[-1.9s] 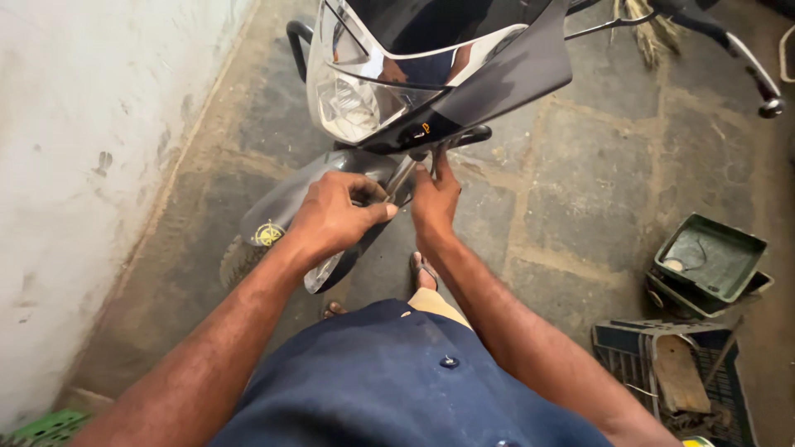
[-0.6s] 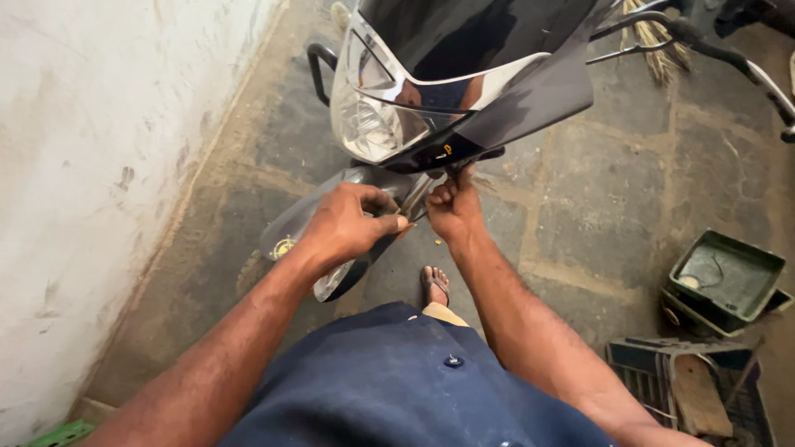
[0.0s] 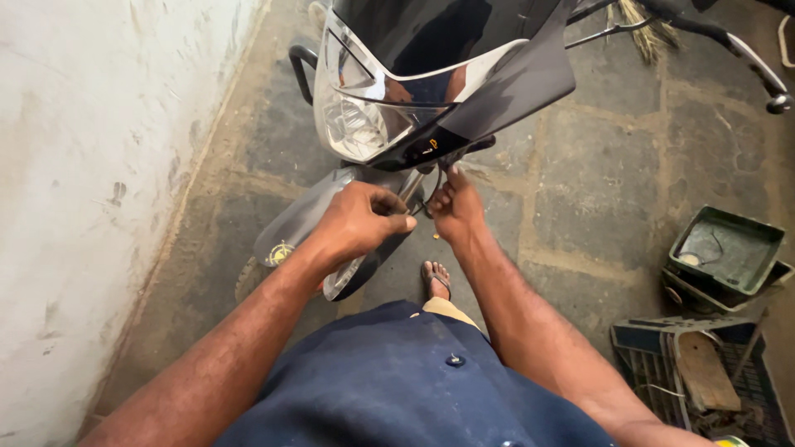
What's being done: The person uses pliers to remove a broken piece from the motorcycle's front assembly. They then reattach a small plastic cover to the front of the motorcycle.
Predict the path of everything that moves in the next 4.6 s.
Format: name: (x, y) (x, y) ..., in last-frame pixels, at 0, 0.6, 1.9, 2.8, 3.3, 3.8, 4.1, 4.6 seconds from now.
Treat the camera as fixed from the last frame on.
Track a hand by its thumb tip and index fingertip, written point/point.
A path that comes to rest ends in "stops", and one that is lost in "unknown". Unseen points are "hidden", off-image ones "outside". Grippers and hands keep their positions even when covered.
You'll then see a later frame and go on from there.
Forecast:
black plastic turn-signal housing: (356, 269) (358, 270) (362, 273) (383, 247) (406, 252) (409, 263) (425, 265) (423, 265)
left hand: (411, 223)/(402, 214) (414, 227)/(404, 216) (418, 230)/(408, 219) (394, 194)/(416, 212) (403, 191)/(424, 196) (391, 203)/(414, 206) (400, 214)/(417, 212) (413, 202)/(424, 223)
right hand: (454, 166)/(452, 174) (456, 166)/(443, 164) (450, 162)/(454, 177) (442, 201)/(439, 180) (435, 216)/(421, 211) outside outside outside

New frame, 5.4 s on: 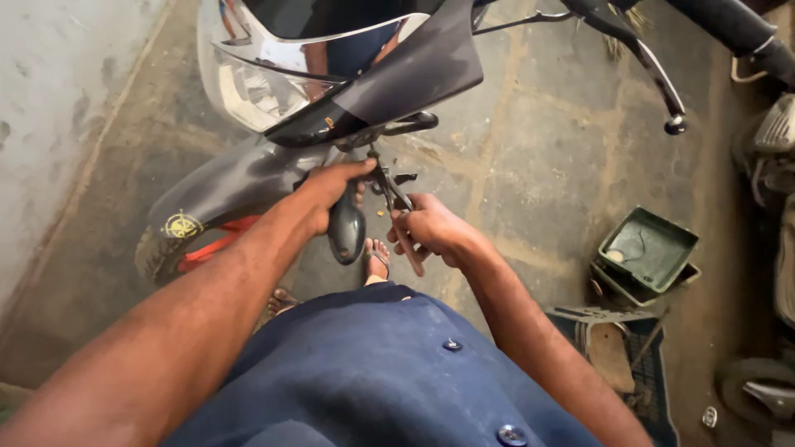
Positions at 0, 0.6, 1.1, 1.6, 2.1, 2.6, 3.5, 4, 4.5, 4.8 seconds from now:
red-handled pliers: (399, 215) (387, 191) (384, 185) (383, 181) (390, 194) (387, 185) (383, 176) (379, 174) (378, 200) (381, 199)
left hand: (372, 165)/(365, 179) (365, 157)/(366, 169) (365, 154)/(363, 166) (365, 153)/(363, 161) (378, 162)/(372, 171) (370, 153)/(365, 163) (366, 146)/(361, 156) (370, 146)/(363, 158) (372, 150)/(362, 162) (374, 157)/(366, 167)
right hand: (395, 215)/(394, 223) (381, 198)/(398, 214) (380, 199)/(392, 200) (376, 196)/(394, 197) (381, 204)/(394, 209) (381, 201)/(400, 209) (383, 208)/(402, 188) (371, 194)/(388, 192) (377, 187)/(369, 200) (393, 181)/(371, 189)

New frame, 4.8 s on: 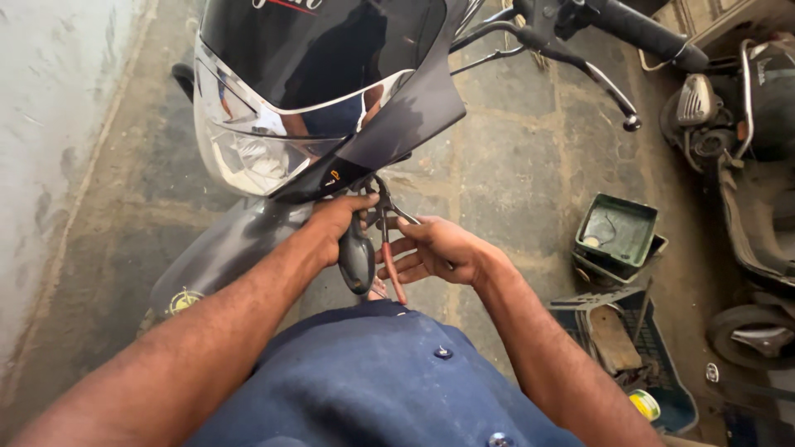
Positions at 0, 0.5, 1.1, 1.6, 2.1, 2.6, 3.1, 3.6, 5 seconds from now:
black plastic turn-signal housing: (355, 256) (354, 256) (354, 290) (389, 294) (399, 295) (391, 282) (397, 304) (372, 298) (358, 313)
red-handled pliers: (389, 235) (393, 237) outside outside outside stops
left hand: (374, 198)/(368, 207) (371, 199)/(367, 207) (359, 243)/(375, 242) (365, 249)/(380, 241) (378, 247)/(395, 235) (371, 219)/(382, 220) (392, 229)/(398, 235) (357, 221)/(371, 226) (358, 272)/(368, 261)
right hand: (401, 219)/(381, 228) (390, 226)/(374, 238) outside outside outside (374, 222)/(387, 227) (360, 232)/(347, 247) (361, 237)/(344, 242) (392, 276)/(385, 270)

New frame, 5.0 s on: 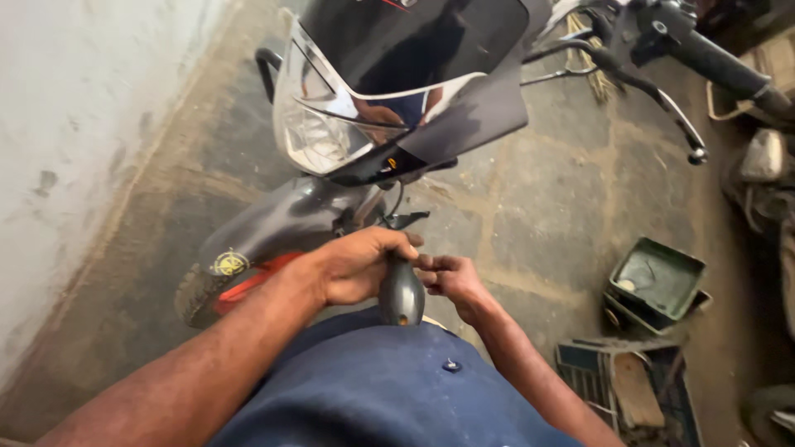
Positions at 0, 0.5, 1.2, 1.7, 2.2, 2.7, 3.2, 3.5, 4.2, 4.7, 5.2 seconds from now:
black plastic turn-signal housing: (401, 292) (383, 278) (405, 271) (409, 245) (424, 242) stops
left hand: (408, 253)/(418, 245) (428, 275)/(420, 159) (428, 253)/(420, 230) (419, 221)/(396, 213) (426, 216)/(404, 215) (423, 215)/(394, 217) (419, 211)/(402, 218) (422, 207)/(404, 211) (424, 209)/(403, 215) (422, 210)/(400, 217) (427, 217)/(399, 215)
right hand: (427, 273)/(421, 267) (449, 212)/(436, 221) (432, 218)/(431, 223) (468, 204)/(460, 203) (456, 187)/(444, 188) (411, 175)/(405, 179) (408, 188)/(400, 182) (398, 181)/(393, 181) (398, 182)/(411, 181) (388, 183)/(403, 179) (387, 180)/(406, 177)

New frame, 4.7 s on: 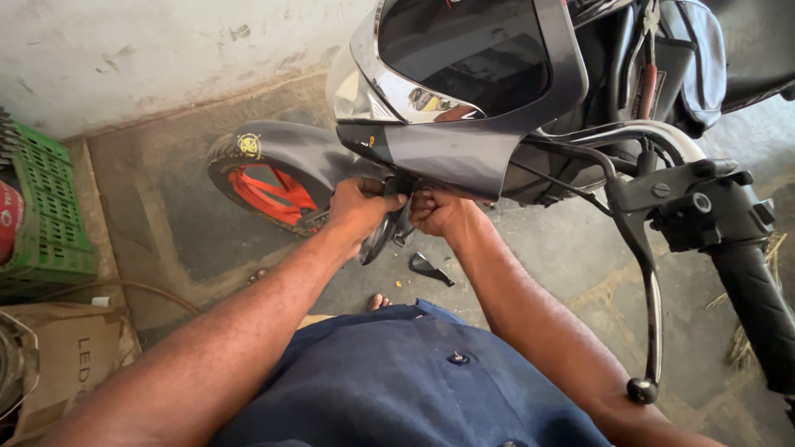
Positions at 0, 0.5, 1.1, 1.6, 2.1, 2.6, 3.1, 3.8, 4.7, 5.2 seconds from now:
right hand: (419, 182)/(432, 189) (422, 180)/(436, 191) (425, 176)/(437, 190) (423, 177)/(435, 189) (426, 179)/(435, 189) (427, 177)/(437, 188) (448, 207)/(437, 200) (430, 195)/(431, 187) (421, 185)/(430, 192) (428, 182)/(431, 191)

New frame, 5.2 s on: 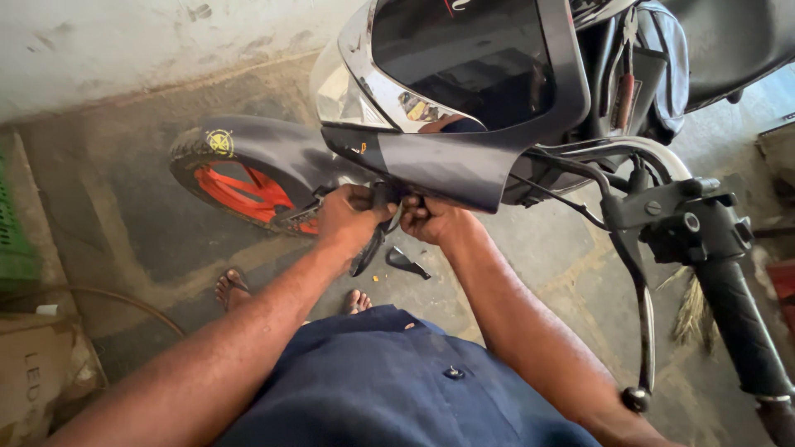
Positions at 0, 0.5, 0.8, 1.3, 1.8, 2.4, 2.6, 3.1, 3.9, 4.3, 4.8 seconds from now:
black plastic turn-signal housing: (373, 238) (378, 232) (382, 231) (388, 221) stops

